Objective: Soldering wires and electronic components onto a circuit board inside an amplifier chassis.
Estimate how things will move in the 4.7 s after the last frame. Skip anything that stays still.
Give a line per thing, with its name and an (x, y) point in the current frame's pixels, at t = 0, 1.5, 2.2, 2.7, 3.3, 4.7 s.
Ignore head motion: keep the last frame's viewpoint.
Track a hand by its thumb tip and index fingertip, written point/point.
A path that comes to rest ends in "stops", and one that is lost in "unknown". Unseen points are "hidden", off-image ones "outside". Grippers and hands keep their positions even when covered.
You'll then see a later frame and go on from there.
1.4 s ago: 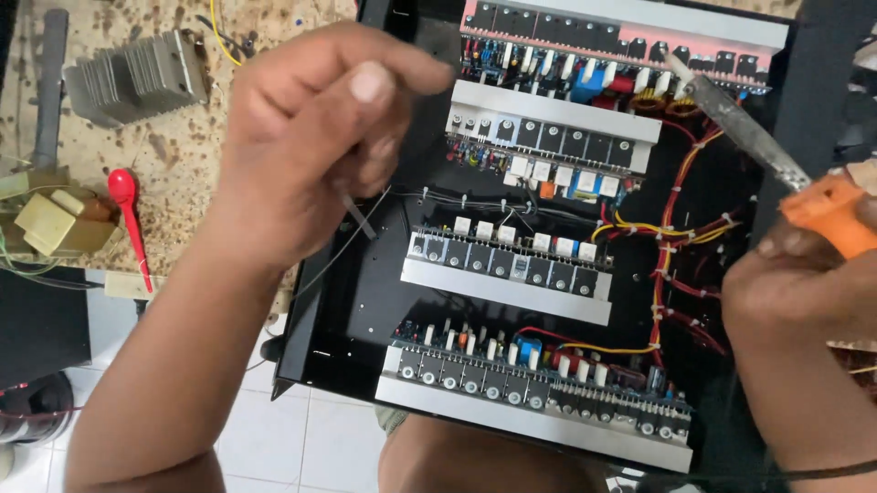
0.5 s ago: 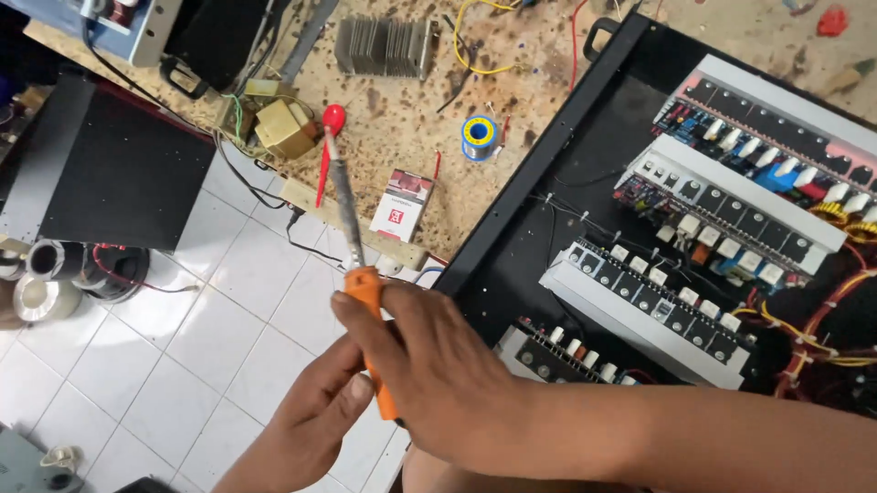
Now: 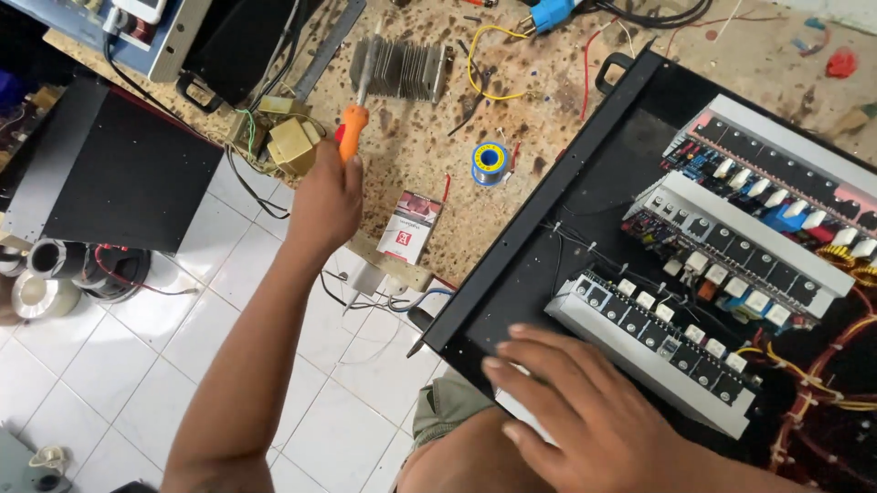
orange-handled soldering iron: (354, 119) (407, 104) stops
left hand: (356, 159)/(346, 150) (600, 230)/(600, 238) (576, 235)/(581, 245) (583, 215)/(643, 214) (563, 222)/(589, 240) (659, 285)/(672, 292)
right hand: (506, 419)/(492, 366) (690, 266)/(709, 294) (676, 277)/(692, 287) (708, 271)/(683, 270) (715, 242)/(702, 238) (698, 294)/(692, 305)

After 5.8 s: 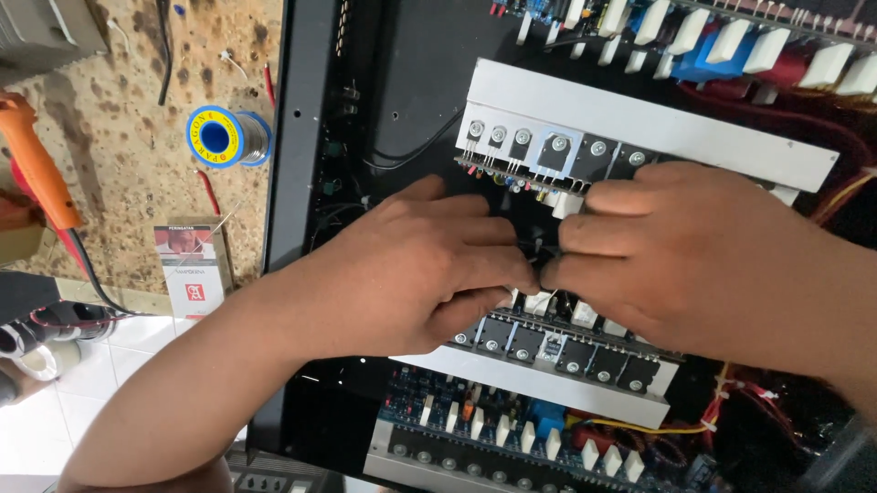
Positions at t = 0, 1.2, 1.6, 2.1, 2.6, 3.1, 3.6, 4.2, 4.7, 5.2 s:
thin white wire: (543, 297) (547, 299) (547, 281) (556, 281) (555, 286) (551, 292) (550, 298) (548, 295) (547, 282) (549, 276)
left hand: (504, 297)/(525, 295) (492, 310)/(525, 308) (502, 256)/(517, 242) (538, 252)/(538, 259) (560, 249)/(507, 271) (559, 257)/(512, 281) (547, 263)/(543, 268) (547, 261)/(550, 265) (545, 264)/(550, 267) (549, 260)/(536, 276)
right hand: (577, 273)/(580, 280) (588, 261)/(627, 287) (596, 260)/(595, 232) (591, 221)/(641, 239) (573, 214)/(620, 221) (591, 242)/(571, 207) (602, 200)/(599, 189) unknown

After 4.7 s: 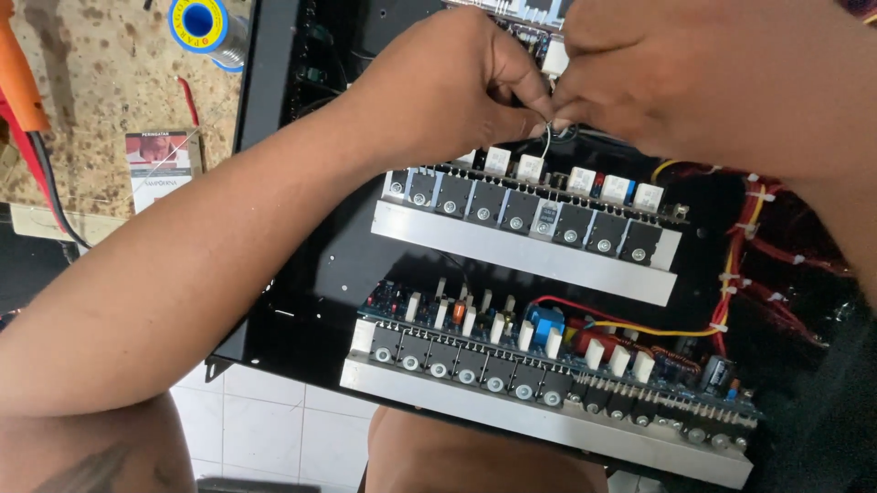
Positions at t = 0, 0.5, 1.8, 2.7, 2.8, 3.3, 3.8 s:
thin white wire: (547, 141) (548, 140) (549, 135) (534, 128) hidden hidden hidden
left hand: (543, 126)/(549, 128) (548, 117)/(535, 136) (561, 96)/(519, 134) (530, 88)/(493, 130) (513, 60)/(477, 102) unknown
right hand: (594, 76)/(634, 82) (574, 95)/(598, 73) (558, 83)/(538, 73) outside outside unknown

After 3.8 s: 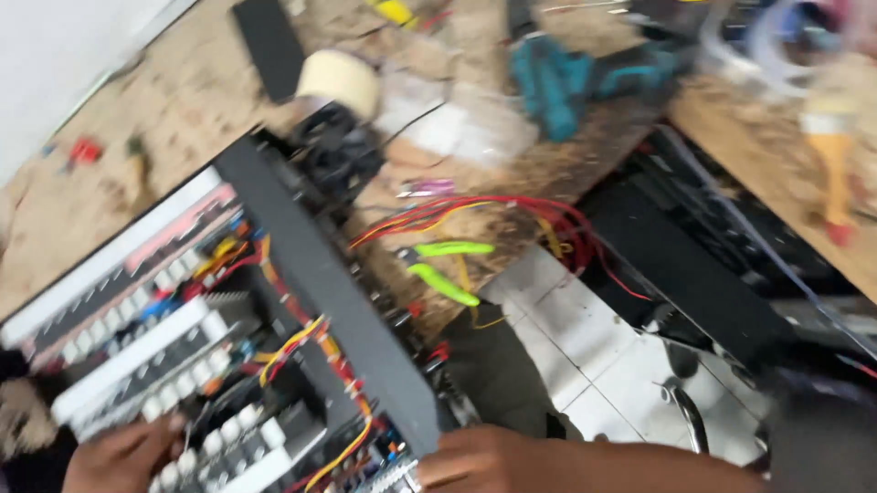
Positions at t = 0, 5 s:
left hand: (180, 407)/(177, 437) outside

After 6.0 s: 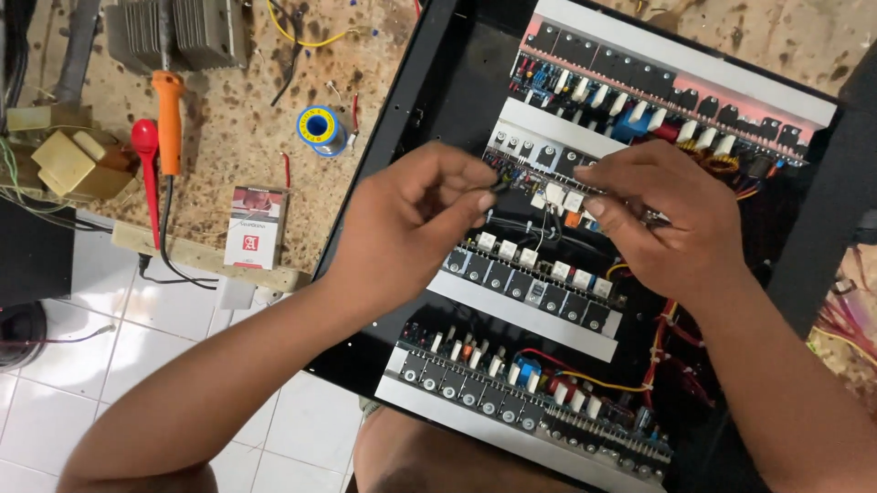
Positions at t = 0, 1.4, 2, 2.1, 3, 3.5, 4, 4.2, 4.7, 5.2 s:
short black heat-shrink tube: (495, 189) hidden hidden hidden (546, 180) (551, 190) (553, 196) (554, 199) (555, 205) (552, 198)
right hand: (588, 201)/(585, 173) (575, 192)/(571, 169) (564, 189)/(562, 185) (563, 191)/(568, 190) (587, 181)/(594, 181) (579, 222)/(591, 205) (594, 210)/(590, 196) (591, 210)/(586, 194) (543, 219)/(558, 214) (550, 214)/(560, 217)

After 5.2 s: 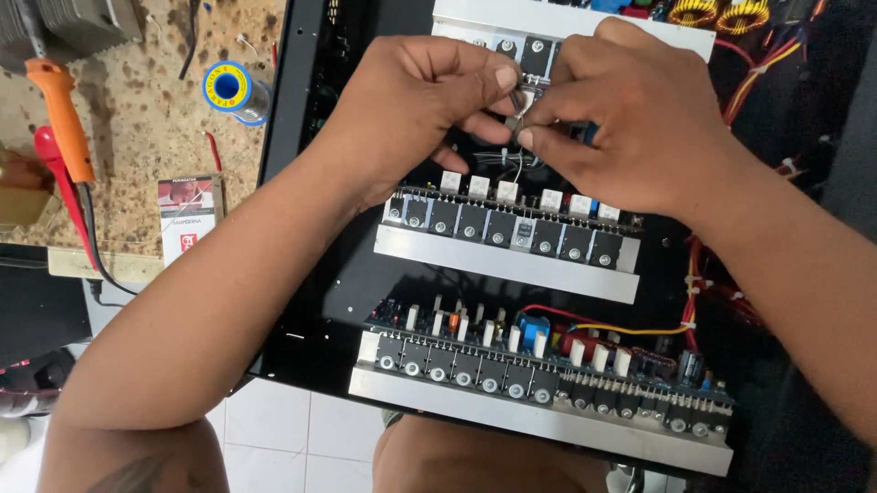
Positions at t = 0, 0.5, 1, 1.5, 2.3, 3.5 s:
short black heat-shrink tube: (517, 100) (514, 100) (517, 100) (520, 96) (523, 73) (522, 90)
left hand: (510, 75)/(512, 87) (511, 71)/(510, 86) (511, 72)/(510, 86) (515, 76)/(515, 79) (521, 81)/(539, 50) (507, 86)/(524, 82)

